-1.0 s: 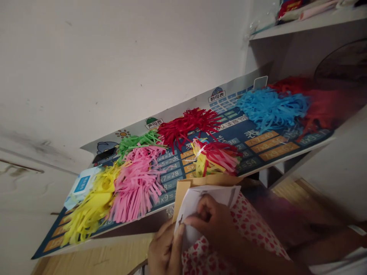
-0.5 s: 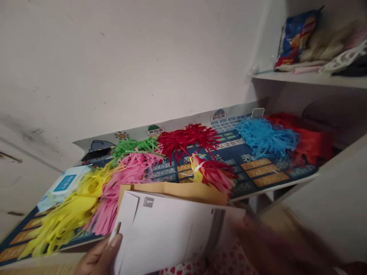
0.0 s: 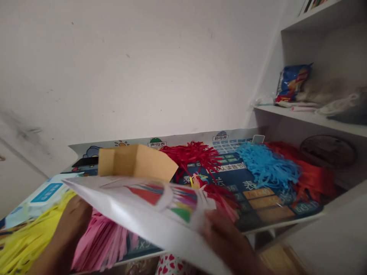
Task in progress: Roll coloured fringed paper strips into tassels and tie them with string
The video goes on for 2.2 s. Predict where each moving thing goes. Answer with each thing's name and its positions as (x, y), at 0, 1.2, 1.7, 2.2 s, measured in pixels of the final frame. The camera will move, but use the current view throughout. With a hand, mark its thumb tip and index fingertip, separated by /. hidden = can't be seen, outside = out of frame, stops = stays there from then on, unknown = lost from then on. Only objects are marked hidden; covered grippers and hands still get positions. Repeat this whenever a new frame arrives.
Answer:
white printed packaging pouch: (152, 210) (166, 201) (173, 199) (180, 196)
folded brown paper envelope: (136, 163) (152, 177) stops
multicoloured bundle of paper tassels: (217, 197) (208, 209) (242, 183) (203, 233)
left hand: (100, 184)/(106, 192) (156, 222)/(165, 204) (168, 216)/(176, 200) (177, 218)/(185, 198)
right hand: (205, 242)/(197, 227) (194, 209)/(197, 183) (243, 181)/(240, 168) (208, 246)/(196, 236)

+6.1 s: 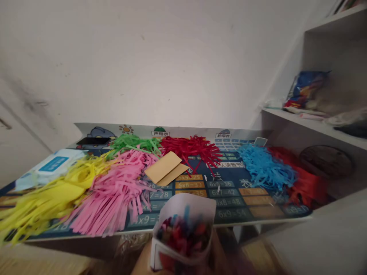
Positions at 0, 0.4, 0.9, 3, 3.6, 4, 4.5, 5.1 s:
white printed packaging pouch: (183, 233) (185, 237) (194, 244) (187, 246) (192, 246) (191, 247) (190, 247) (188, 245)
right hand: (197, 255)/(203, 224) (195, 256)/(199, 236) (211, 248)/(217, 227) unknown

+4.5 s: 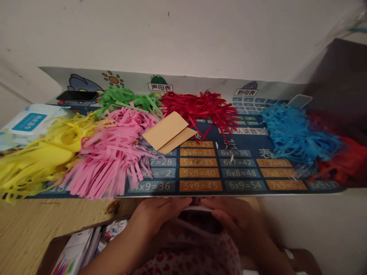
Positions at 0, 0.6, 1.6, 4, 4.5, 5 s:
white printed packaging pouch: (194, 225) (192, 223) (191, 222) (171, 244) (180, 238) (183, 247)
left hand: (176, 213)/(194, 199) (175, 203)/(191, 192) (186, 198)/(192, 198) (168, 235)/(162, 239) (170, 241)/(164, 238) (173, 249)/(176, 229)
right hand: (212, 211)/(200, 201) (217, 202)/(202, 200) (207, 201)/(196, 200) unknown

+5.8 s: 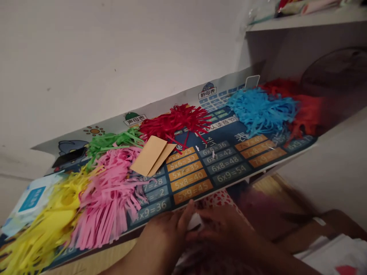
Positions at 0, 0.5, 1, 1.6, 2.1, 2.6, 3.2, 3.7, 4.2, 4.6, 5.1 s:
white printed packaging pouch: (195, 233) (201, 231) (197, 230) (195, 238) (197, 232) (182, 225) (171, 207) (154, 220) stops
folded brown paper envelope: (153, 157) (153, 157) (153, 157) (153, 157) (153, 157) (153, 157) (151, 160) (126, 168) (125, 202) (88, 172) (124, 173)
left hand: (192, 231)/(191, 205) (195, 231)/(200, 210) (191, 230)/(201, 207) (188, 231)/(197, 213) (182, 232)/(190, 218) (174, 212)/(181, 204) (176, 209)/(178, 195) (107, 190)/(103, 184) (53, 190)/(82, 190) (91, 203)/(71, 176) (51, 182)/(70, 164)
right hand: (195, 238)/(196, 231) (194, 242)/(195, 229) (191, 238)/(190, 230) (192, 237)/(189, 232) (206, 224)/(201, 218) (210, 202)/(208, 197) (158, 147)/(155, 140) (135, 137)/(138, 136) (127, 149)/(141, 154) (95, 197)/(77, 199) (137, 142)/(147, 126)

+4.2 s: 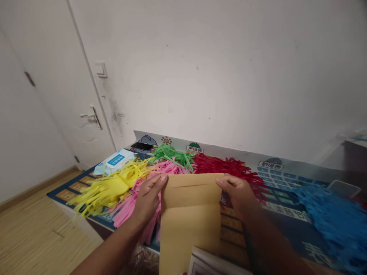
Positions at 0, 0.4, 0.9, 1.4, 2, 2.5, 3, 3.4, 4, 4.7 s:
folded brown paper envelope: (190, 218) (194, 179) (205, 195) (208, 194) (208, 202) (208, 208) (207, 204) (211, 214) (215, 215) (211, 224)
left hand: (167, 174)/(172, 184) (195, 205)/(187, 176) (179, 172)/(181, 164) (179, 169)/(171, 159) (187, 186)/(188, 179) (187, 193)/(186, 187) (184, 191)/(185, 193) (186, 192)/(188, 196) (202, 205)/(204, 209) (207, 213)/(211, 219)
right hand: (216, 179)/(217, 187) (199, 202)/(189, 195) (229, 180)/(233, 170) (235, 183)/(237, 171) (228, 190)/(227, 186) (230, 201)/(228, 199) (230, 200)/(229, 204) (233, 203)/(233, 210) (231, 211)/(229, 214) (219, 216)/(219, 219)

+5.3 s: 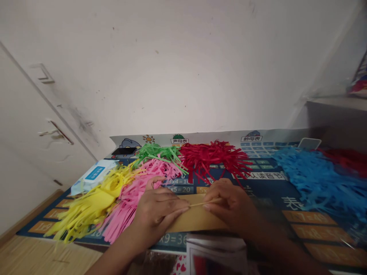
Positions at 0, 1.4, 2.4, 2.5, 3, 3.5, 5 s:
folded brown paper envelope: (196, 213) (202, 224) (200, 214) (201, 213) (205, 211) (202, 213) (200, 221)
left hand: (184, 208)/(193, 208) (186, 205)/(195, 208) (179, 198)/(179, 205) (174, 194)/(176, 201) (175, 194)/(177, 193) (180, 199)/(184, 204) (186, 203)/(190, 208)
right hand: (204, 202)/(206, 206) (210, 199)/(209, 207) (216, 197)/(213, 200) (219, 194)/(216, 198) (224, 192)/(222, 197) (216, 194)/(213, 184) (199, 205)/(198, 211)

